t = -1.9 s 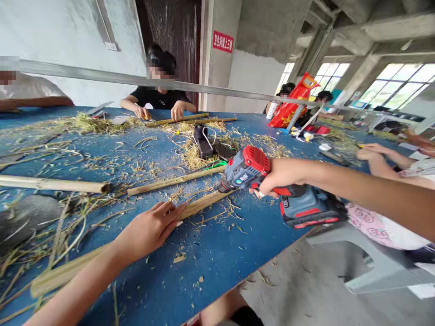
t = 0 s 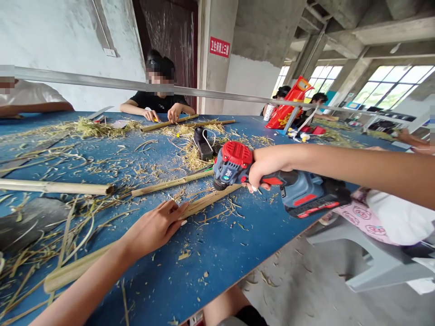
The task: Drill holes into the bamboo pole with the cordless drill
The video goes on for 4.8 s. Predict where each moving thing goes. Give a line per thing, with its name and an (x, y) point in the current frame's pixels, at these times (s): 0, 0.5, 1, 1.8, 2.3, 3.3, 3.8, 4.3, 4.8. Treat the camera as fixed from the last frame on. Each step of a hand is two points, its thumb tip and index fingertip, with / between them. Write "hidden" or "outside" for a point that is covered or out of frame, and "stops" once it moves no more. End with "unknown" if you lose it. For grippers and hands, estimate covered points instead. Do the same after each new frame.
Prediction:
red and grey cordless drill: (272, 181) (265, 167) (257, 164) (257, 162) (259, 161) (258, 165) (257, 167) (253, 168) (257, 179)
right hand: (251, 192)/(251, 186) (244, 181)/(243, 177) (238, 182)/(236, 175) (239, 180)/(238, 174) (236, 174)/(236, 167) (242, 181)/(241, 173) (240, 184)/(239, 176) (237, 181)/(233, 174) (242, 188)/(238, 185)

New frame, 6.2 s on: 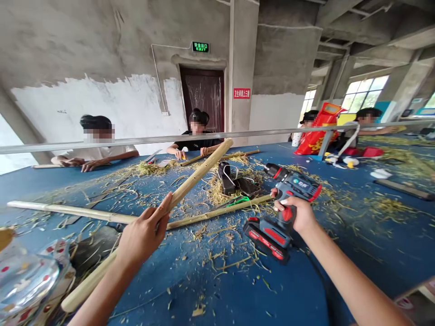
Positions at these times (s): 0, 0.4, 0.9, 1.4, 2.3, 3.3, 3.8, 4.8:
red and grey cordless drill: (285, 210) (290, 210) (300, 212) (297, 228) (285, 236) (284, 238) (288, 241) (282, 243)
bamboo pole with drilled holes: (156, 216) (176, 215) (183, 237) (190, 247) stops
left hand: (166, 216)/(169, 195) (177, 223)/(185, 202) (198, 238)/(196, 230) (205, 245)/(205, 237) stops
right hand: (285, 203)/(278, 193) (289, 200)/(282, 193) (294, 202)/(285, 196) (280, 225)/(269, 222) (268, 238)/(261, 238) (272, 239)/(263, 239) (275, 242)/(264, 240) (270, 242)/(262, 240)

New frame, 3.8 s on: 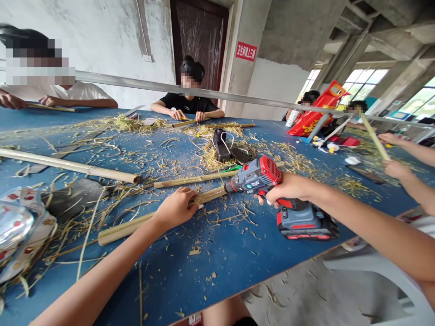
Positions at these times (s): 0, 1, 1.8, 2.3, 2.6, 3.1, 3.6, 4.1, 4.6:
red and grey cordless drill: (282, 200) (278, 201) (278, 183) (268, 176) (266, 174) (264, 173) (263, 175) (263, 173) (259, 182)
left hand: (198, 204)/(198, 199) (198, 204)/(197, 199) (198, 204)/(197, 201) (196, 202)/(194, 204) stops
right hand: (270, 201)/(259, 199) (266, 201)/(259, 199) (262, 187)/(256, 186) (249, 184)/(245, 183) (247, 183)/(244, 182) (244, 183)/(242, 182) (244, 185)/(244, 183) (245, 183)/(244, 182) (238, 188)/(237, 185)

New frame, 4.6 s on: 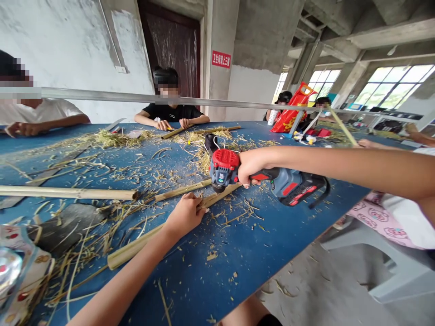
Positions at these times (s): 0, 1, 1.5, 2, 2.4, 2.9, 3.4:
red and grey cordless drill: (262, 176) (312, 194) (284, 172) (287, 176) (287, 175) (287, 174) hidden
bamboo pole with drilled holes: (187, 213) (166, 187) (197, 199) (209, 207) (211, 207) (207, 206) (207, 206)
left hand: (204, 208)/(199, 211) (185, 183)/(177, 171) (212, 198)/(209, 183) (222, 206)/(225, 194) (229, 198)/(229, 197) (226, 191)/(225, 195) (227, 191)/(225, 193)
right hand: (244, 185)/(243, 182) (303, 186)/(290, 177) (287, 165)/(284, 160) (290, 169)/(287, 165) (290, 169)/(288, 166) (290, 168)/(291, 165) unknown

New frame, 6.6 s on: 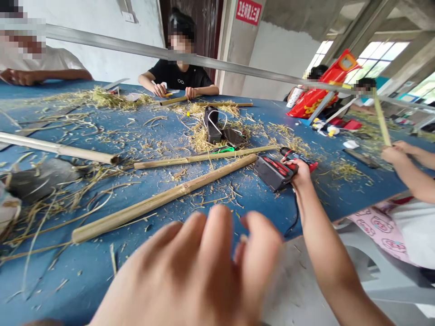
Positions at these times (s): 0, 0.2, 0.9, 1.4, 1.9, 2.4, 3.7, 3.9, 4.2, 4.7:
red and grey cordless drill: hidden (291, 170) (302, 213) (270, 211) (264, 211) (263, 187) (255, 166) (257, 166) (256, 159) (252, 150)
bamboo pole with drilled holes: (173, 193) (173, 193) (156, 199) stops

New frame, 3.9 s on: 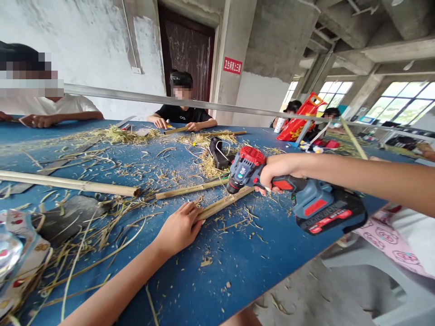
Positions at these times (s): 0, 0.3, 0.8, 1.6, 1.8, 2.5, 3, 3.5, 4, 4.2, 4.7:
red and grey cordless drill: (283, 185) (281, 179) (275, 173) (274, 173) (275, 174) (274, 175) (274, 188) (305, 195) (323, 202) (343, 206) (291, 194)
bamboo pole with drilled holes: (184, 225) (185, 224) (185, 225) (184, 225) (185, 225) (183, 225) (184, 226) (187, 219) (188, 213) (182, 204) (185, 220)
left hand: (201, 220)/(204, 212) (202, 221)/(209, 210) (201, 221)/(211, 211) (202, 221)/(211, 210) (202, 220)/(210, 209) (202, 220)/(211, 210) (201, 221)/(211, 210) (198, 215)/(215, 197) (195, 211)/(211, 194) (190, 208)/(200, 191) (199, 218)/(202, 205)
right hand: (265, 191)/(262, 190) (263, 189)/(260, 185) (247, 180)/(248, 174) (252, 185)/(255, 183) (252, 187)/(256, 184) (255, 187)/(256, 183) (258, 196)/(256, 194) (294, 202)/(288, 200) (316, 213)/(308, 209) (328, 202)/(315, 195) (286, 184)/(277, 180)

